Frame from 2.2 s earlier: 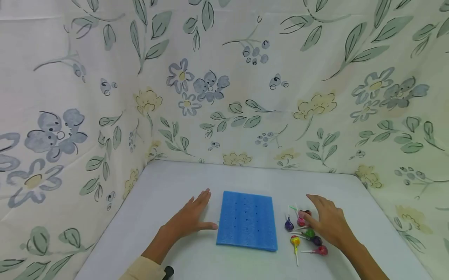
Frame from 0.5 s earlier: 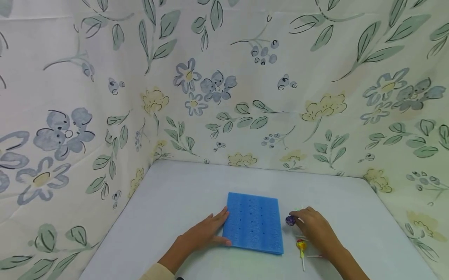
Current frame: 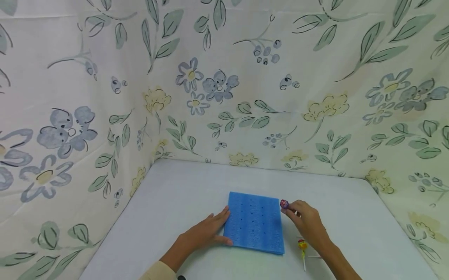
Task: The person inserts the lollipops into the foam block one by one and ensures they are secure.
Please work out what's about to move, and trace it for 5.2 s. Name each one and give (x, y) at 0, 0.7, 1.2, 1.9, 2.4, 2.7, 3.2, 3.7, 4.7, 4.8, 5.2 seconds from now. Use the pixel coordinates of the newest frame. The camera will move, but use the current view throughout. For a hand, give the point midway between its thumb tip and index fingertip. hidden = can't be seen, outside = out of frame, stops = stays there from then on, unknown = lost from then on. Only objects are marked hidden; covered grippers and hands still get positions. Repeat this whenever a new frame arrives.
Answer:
purple lollipop: (284, 205) (267, 201) (256, 197) (249, 195) (244, 198) stops
right hand: (284, 213) (262, 207) (251, 204) (244, 202) (241, 206) (241, 205) (246, 205) (267, 207) (304, 226) (305, 227) (309, 227)

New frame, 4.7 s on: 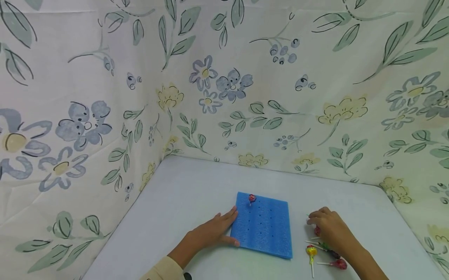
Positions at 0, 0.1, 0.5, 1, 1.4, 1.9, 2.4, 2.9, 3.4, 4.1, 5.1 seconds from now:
pink lollipop: (317, 231) (317, 231) (318, 230) (306, 218) (299, 214) (293, 213) (281, 213) (268, 211) (260, 207) (256, 204) (252, 205)
right hand: (314, 231) (315, 232) (319, 233) (308, 224) (299, 220) (291, 219) (277, 218) (263, 217) (256, 214) (251, 210) (252, 212)

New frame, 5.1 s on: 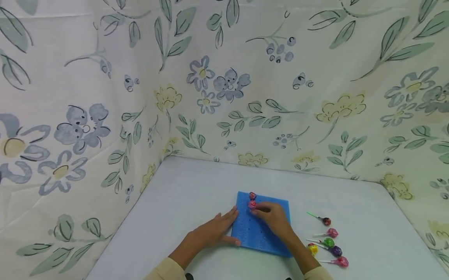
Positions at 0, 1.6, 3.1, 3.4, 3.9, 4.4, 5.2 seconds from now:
pink lollipop: (342, 262) (342, 262) (342, 261) (346, 253) (338, 239) (322, 232) (297, 218)
right hand: (252, 211) (326, 240) (340, 264) (341, 252) (337, 237) (322, 237) (297, 227)

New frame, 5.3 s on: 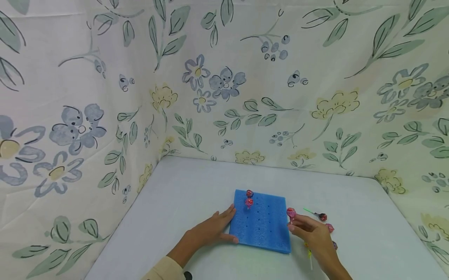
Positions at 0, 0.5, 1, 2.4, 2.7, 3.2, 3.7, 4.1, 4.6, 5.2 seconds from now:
pink lollipop: (291, 213) (278, 212) (264, 209) (248, 209) stops
right hand: (290, 223) (274, 221) (259, 218) (246, 217) (247, 218) (256, 216) (273, 220) (287, 225) (304, 233) (308, 244)

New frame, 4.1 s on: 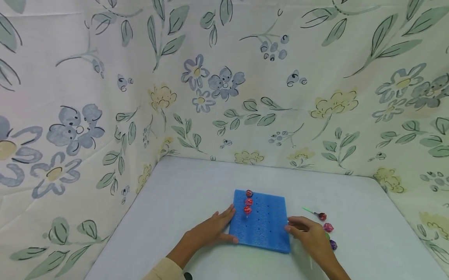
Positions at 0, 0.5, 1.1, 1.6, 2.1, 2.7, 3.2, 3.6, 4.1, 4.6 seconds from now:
yellow lollipop: (309, 244) (309, 244) (309, 243) (309, 244) (309, 245) (306, 237) (298, 227) (291, 222) (270, 220) (257, 215)
right hand: (287, 225) (304, 232) (307, 243) (307, 247) (310, 250) (305, 241) (297, 230) (288, 226) (267, 222) (254, 217)

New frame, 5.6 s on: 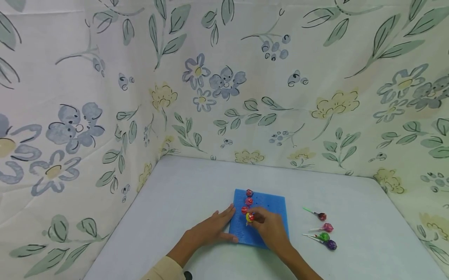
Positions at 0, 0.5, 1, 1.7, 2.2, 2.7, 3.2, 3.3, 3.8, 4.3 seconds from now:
right hand: (247, 219) (248, 220) (247, 221) (259, 225) (281, 227) (306, 233) (325, 236) (329, 237) (330, 249) (332, 244)

